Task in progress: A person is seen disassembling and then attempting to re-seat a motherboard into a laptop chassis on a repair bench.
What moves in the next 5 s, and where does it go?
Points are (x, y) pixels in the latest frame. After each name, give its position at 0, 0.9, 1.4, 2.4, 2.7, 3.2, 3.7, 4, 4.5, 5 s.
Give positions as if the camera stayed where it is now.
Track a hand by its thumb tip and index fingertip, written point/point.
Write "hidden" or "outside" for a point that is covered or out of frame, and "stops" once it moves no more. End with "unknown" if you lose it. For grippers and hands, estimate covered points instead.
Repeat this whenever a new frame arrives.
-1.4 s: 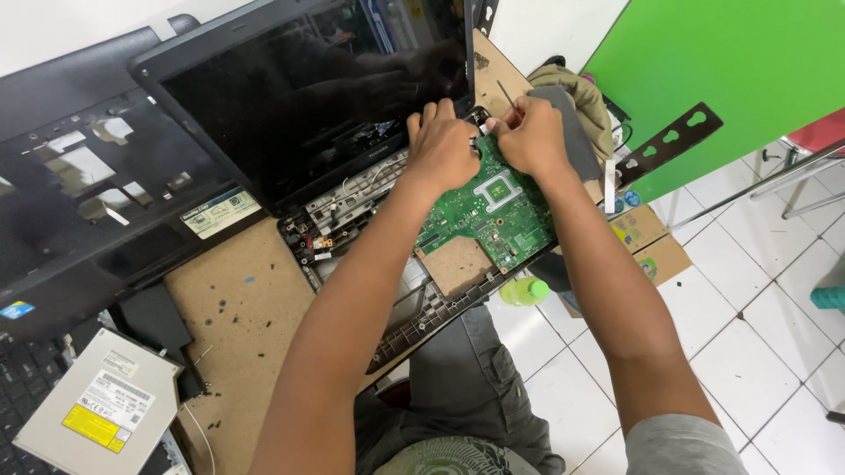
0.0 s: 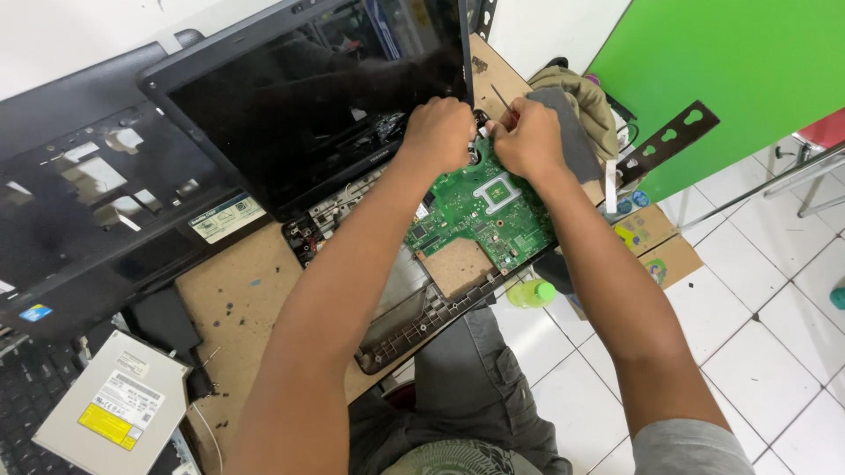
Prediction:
thin metal screwdriver: (506, 104) (502, 97) (505, 100) (548, 144) (564, 172) (561, 153) stops
left hand: (455, 147)/(457, 148) (470, 205)/(467, 143) (459, 249)/(450, 177) (462, 249)/(451, 185) (458, 247)/(452, 160) (464, 259)/(465, 179) (463, 256)/(460, 175) (467, 248)/(462, 169) (468, 245)/(461, 166) (471, 246)/(463, 180)
right hand: (495, 124)/(502, 130) (489, 115)/(512, 127) (499, 120)/(511, 129) (535, 143)/(531, 156) (553, 142)/(534, 157) (541, 159)/(534, 165) (540, 158)/(533, 165) (543, 158)/(536, 156) (540, 163)/(536, 155) (547, 159)/(535, 156)

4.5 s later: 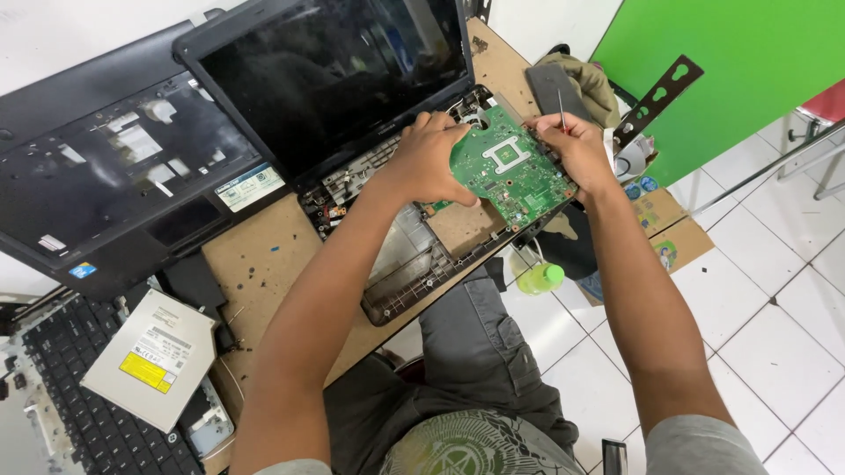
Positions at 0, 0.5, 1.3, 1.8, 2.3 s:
green laptop motherboard: (503, 165) (501, 165) (502, 144) (496, 106) (492, 97)
thin metal screwdriver: (562, 116) (561, 116) (542, 126) (531, 132) (513, 136)
left hand: (473, 203)/(465, 131) (475, 202)/(467, 142) (474, 178)/(463, 134) (474, 145)/(467, 111) (465, 139)/(460, 108)
right hand: (539, 124)/(535, 118) (545, 119)/(534, 118) (589, 90)/(540, 116) (527, 139)/(521, 134) (502, 146)/(508, 139)

